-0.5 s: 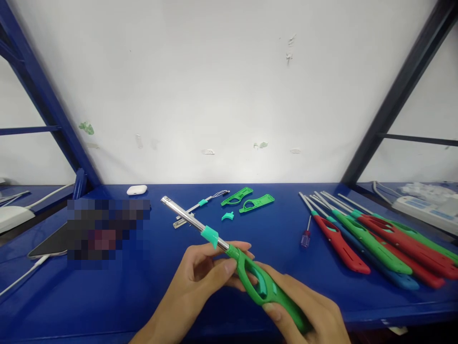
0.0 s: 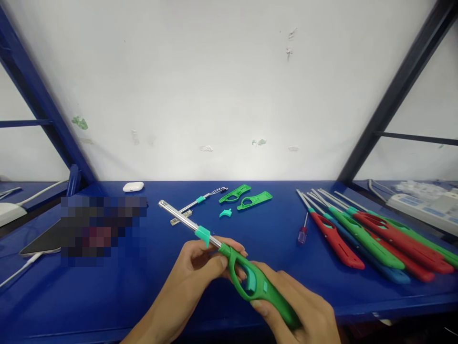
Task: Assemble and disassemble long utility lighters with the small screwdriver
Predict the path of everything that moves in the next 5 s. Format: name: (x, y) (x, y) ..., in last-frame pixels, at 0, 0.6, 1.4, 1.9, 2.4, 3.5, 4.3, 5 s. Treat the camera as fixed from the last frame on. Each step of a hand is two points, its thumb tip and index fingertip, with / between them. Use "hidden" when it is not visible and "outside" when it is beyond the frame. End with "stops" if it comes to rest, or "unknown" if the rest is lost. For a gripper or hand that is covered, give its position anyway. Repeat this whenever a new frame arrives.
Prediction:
left hand: (233, 252)/(243, 253) (235, 253)/(238, 247) (235, 254)/(237, 248) (244, 253)/(245, 253) (239, 251)/(241, 251) (222, 248)/(240, 253) (225, 252)/(235, 256) (231, 252)/(238, 246)

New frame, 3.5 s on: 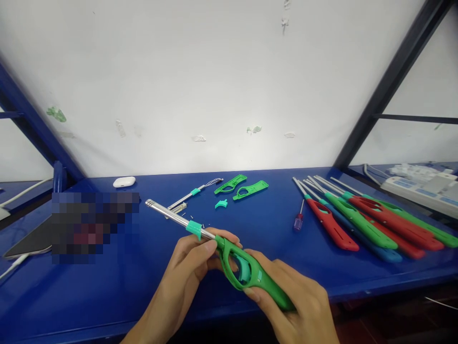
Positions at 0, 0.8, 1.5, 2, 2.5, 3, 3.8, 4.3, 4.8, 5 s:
left hand: (215, 239)/(233, 243) (218, 244)/(229, 247) (224, 243)/(232, 237) (218, 241)/(231, 237) (221, 248)/(228, 241) (231, 244)/(232, 241) (231, 243)/(235, 251) (232, 245)/(235, 249) (227, 249)/(230, 240) (213, 235)/(235, 239)

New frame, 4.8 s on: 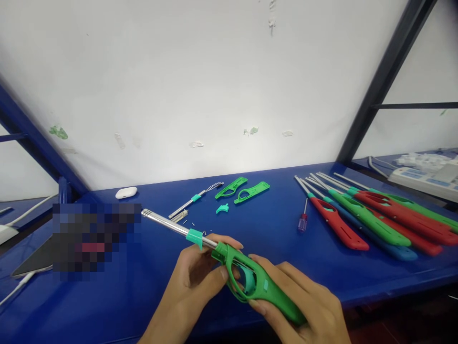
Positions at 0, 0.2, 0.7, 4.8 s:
green long utility lighter: (230, 255) (228, 256) (229, 257) (226, 274)
left hand: (228, 258)/(231, 248) (213, 244)/(235, 247) (214, 240)/(236, 251) (218, 256)/(227, 266)

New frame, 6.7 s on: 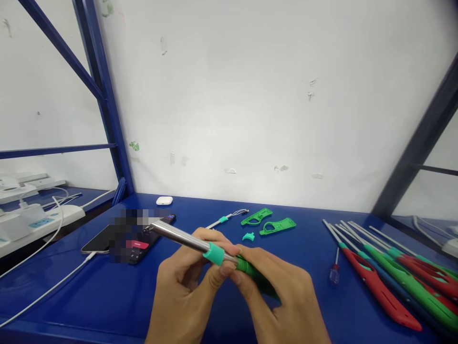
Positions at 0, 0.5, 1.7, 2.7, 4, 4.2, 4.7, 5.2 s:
left hand: (239, 256)/(239, 264) (239, 255)/(238, 263) (234, 258)/(241, 250) (231, 255)/(227, 255) (232, 266)/(238, 270) (229, 265)/(230, 267) (228, 256)/(222, 258) (233, 257)/(229, 256)
right hand: (231, 272)/(229, 251) (231, 270)/(231, 252) (239, 266)/(230, 259) (244, 260)/(237, 272) (242, 268)/(244, 283) (240, 267)/(241, 278) (243, 262)/(236, 266) (236, 272)/(231, 269)

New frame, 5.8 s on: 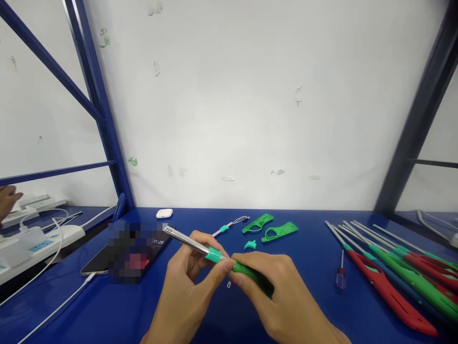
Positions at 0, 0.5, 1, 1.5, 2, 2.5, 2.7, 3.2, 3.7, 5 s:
green long utility lighter: (238, 267) (247, 281) (234, 257) (228, 255) (232, 253) (230, 255) (227, 254) (230, 255) (231, 255) (228, 250)
green lighter casing half: hidden hidden hidden hidden hidden hidden hidden hidden (260, 263) (254, 283)
left hand: (228, 253)/(221, 256) (246, 271)/(246, 276) (230, 247)/(228, 250) (220, 250)/(222, 247) (226, 248)/(224, 250) (221, 250)/(221, 251) (219, 247)/(219, 251) (220, 250)/(224, 253) (223, 251)/(225, 249) (222, 248)/(221, 246)
right hand: (232, 270)/(231, 290) (246, 285)/(238, 310) (230, 296)/(223, 259) (236, 284)/(228, 252) (242, 274)/(234, 255) (235, 278)/(234, 252) (236, 273)/(231, 250) (235, 265)/(240, 257) (246, 267)/(245, 250) (243, 286)/(239, 277)

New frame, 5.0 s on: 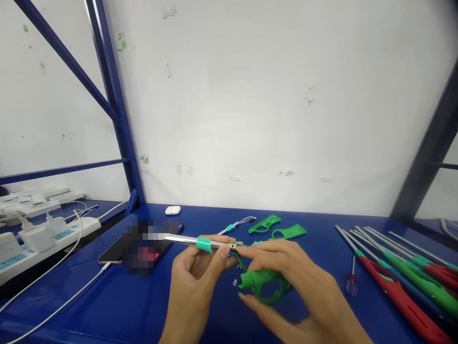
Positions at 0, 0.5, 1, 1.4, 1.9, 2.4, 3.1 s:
green lighter casing half: (262, 281) (267, 298) (264, 297) (249, 299) (284, 288) (326, 245) (337, 259)
left hand: (230, 246)/(229, 244) (225, 244)/(225, 243) (226, 243)/(225, 244) (227, 244)/(227, 244) (223, 240)/(221, 240) (218, 239)/(219, 243) (222, 241)/(224, 246)
right hand: (251, 283)/(248, 274) (249, 312)/(248, 290) (246, 319)/(247, 292) (240, 301)/(240, 291) (256, 307)/(250, 262) (293, 246)/(293, 233) (293, 264)/(287, 243)

